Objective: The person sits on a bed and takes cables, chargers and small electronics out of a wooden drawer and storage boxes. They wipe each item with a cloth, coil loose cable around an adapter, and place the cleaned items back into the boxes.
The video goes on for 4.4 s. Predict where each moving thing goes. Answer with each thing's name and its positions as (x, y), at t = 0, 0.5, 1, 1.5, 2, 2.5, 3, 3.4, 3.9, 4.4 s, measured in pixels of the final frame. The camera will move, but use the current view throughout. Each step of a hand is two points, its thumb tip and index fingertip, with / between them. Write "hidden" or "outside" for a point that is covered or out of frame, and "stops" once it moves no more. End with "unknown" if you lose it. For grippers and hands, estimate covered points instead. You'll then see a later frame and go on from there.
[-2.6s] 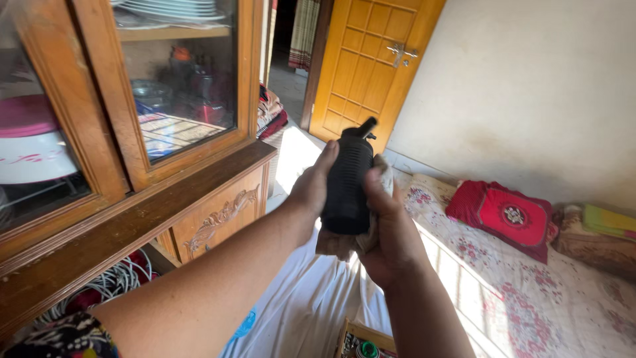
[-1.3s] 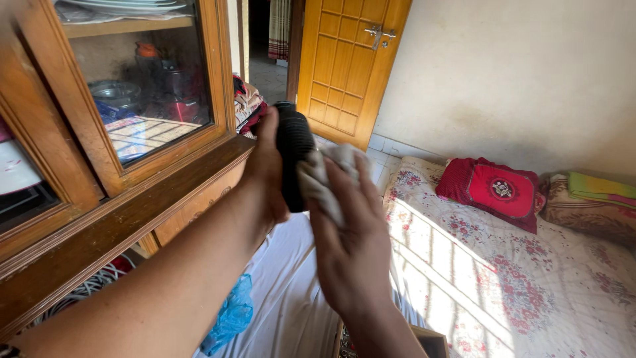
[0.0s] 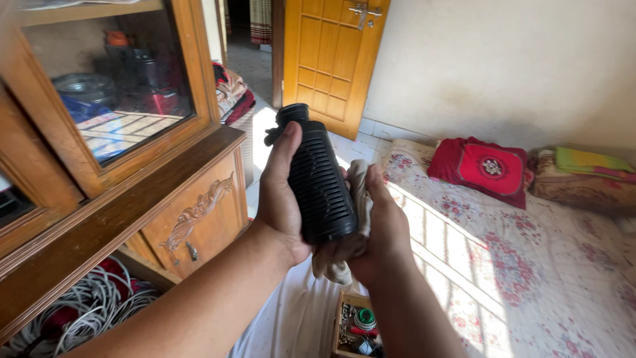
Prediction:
beige cloth: (354, 219) (286, 200) (249, 294) (235, 335) (232, 355) outside (236, 355) outside (241, 356) (243, 354)
black ribbed air pump: (318, 177) (251, 170) (154, 233) outside outside outside hidden hidden hidden hidden
left hand: (293, 129)/(323, 153) (227, 140)/(270, 162) (130, 199)/(160, 219) (99, 348)/(111, 356) outside outside outside outside outside outside
right hand: (377, 170)/(342, 172) (286, 191)/(286, 184) (255, 226)/(239, 238) (220, 276)/(216, 286) (214, 311)/(216, 319) (213, 323)/(216, 334) (224, 320)/(228, 330) (227, 323)/(230, 333) (229, 322)/(232, 333) (234, 321)/(235, 331)

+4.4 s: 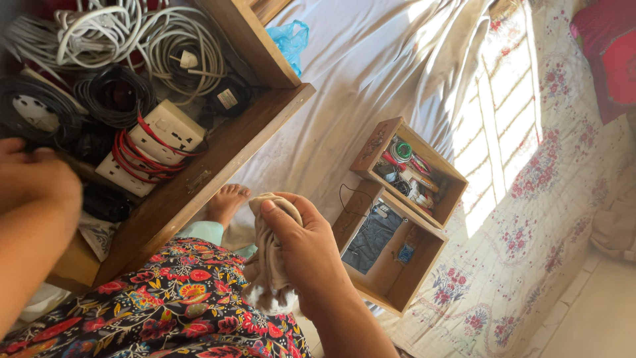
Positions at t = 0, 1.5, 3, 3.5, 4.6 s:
beige cloth: (268, 251) (367, 307) (355, 275) (408, 273) hidden
thin black cable: (348, 197) (348, 197) (356, 218) (422, 237) hidden
left hand: (62, 145)/(44, 142) (376, 243)/(370, 237) (344, 218)/(344, 215) (406, 246)/(417, 243) unknown
right hand: (271, 202)/(263, 202) (393, 283)/(377, 278) (371, 266)/(361, 260) (435, 280)/(416, 259) unknown

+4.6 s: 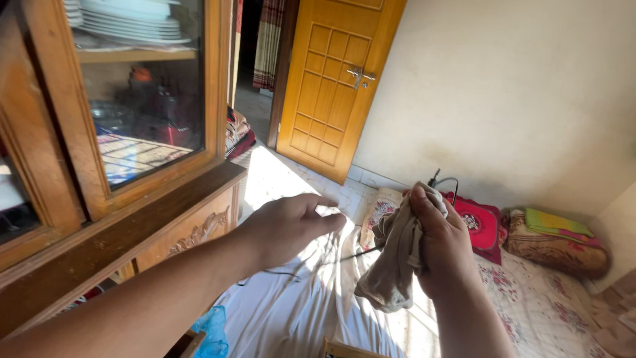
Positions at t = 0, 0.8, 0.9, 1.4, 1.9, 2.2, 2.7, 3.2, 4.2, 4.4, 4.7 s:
beige cloth: (399, 249) (298, 244) (293, 251) (294, 265) (353, 260) (325, 217) (344, 279) (378, 349) (341, 240) (348, 234) (367, 222)
thin black cable: (358, 255) (302, 202) (298, 206) (301, 200) (291, 235) (291, 270) (261, 170) (188, 148) (287, 190) (288, 199) (309, 193)
left hand: (346, 212)/(339, 214) (304, 145)/(319, 162) (305, 141)/(318, 158) (307, 121)/(316, 132) (322, 133)/(327, 137) (324, 142)/(331, 143) (164, 53)/(174, 64) (156, 57)/(170, 62) (234, 179)/(237, 153) (253, 206)/(269, 201) (275, 216)/(276, 231)
right hand: (420, 190)/(407, 194) (280, 245)/(295, 236) (275, 256)/(295, 250) (283, 276)/(293, 256) (364, 220)/(338, 229) (328, 183)/(323, 182) (338, 267)/(341, 256) (360, 322)/(368, 335) (324, 194)/(325, 199) (331, 183)/(335, 191) (352, 173)/(361, 176)

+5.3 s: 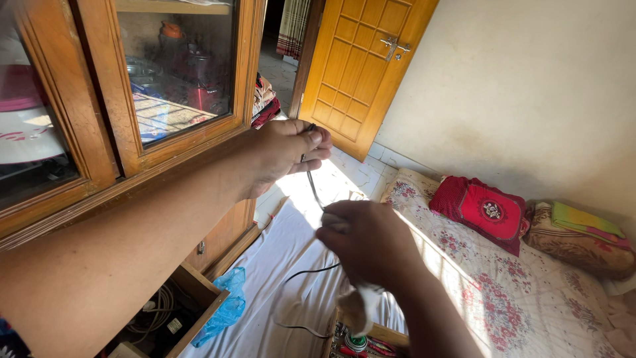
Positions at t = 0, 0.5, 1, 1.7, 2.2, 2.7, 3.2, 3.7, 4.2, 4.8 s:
beige cloth: (356, 298) (421, 218) (340, 289) (342, 248) (370, 256) (411, 246) (387, 228) (371, 243) (489, 211) (397, 250)
thin black cable: (314, 189) (373, 173) (318, 181) (338, 162) (353, 179) (330, 170) (345, 182) (335, 177) (336, 171) (356, 181)
left hand: (320, 136)/(328, 142) (351, 194)/(357, 202) (324, 143)/(333, 143) (339, 131)/(354, 145) (347, 193)/(347, 184) (331, 184)/(330, 181) (343, 176)/(347, 191) (331, 151)/(333, 170) (329, 145)/(327, 161) (356, 170)/(351, 187)
right hand: (318, 233)/(329, 229) (400, 161)/(403, 152) (317, 240)/(313, 242) (347, 186)/(341, 191) (348, 230)/(349, 219) (393, 201)/(390, 178) (375, 183)/(370, 151) (378, 186)/(368, 184) (403, 176)/(409, 162) (379, 190)/(381, 195)

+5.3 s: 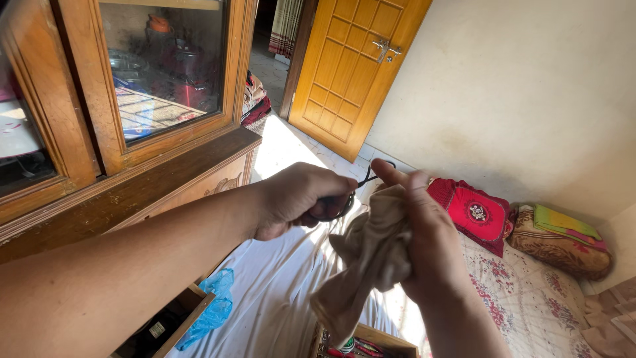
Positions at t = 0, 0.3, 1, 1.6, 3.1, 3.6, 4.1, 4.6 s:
beige cloth: (372, 254) (394, 203) (381, 250) (381, 254) (408, 209) (363, 247) (359, 264) (348, 255)
thin black cable: (343, 202) (353, 196) (359, 209) (352, 189) (322, 203) (336, 189) (342, 195) (337, 186)
left hand: (356, 183)/(341, 202) (357, 162)/(345, 181) (371, 178)/(363, 203) (362, 186)/(365, 181) (345, 179)/(343, 188) (343, 179)/(345, 180) (345, 200)/(365, 167) (346, 188)/(356, 159)
right hand: (409, 181)/(373, 172) (376, 191)/(383, 163) (382, 183)/(379, 176) (393, 186)/(383, 182) (336, 212)/(343, 188) (371, 185)/(372, 186) (382, 176)/(364, 191) (366, 178)/(346, 189)

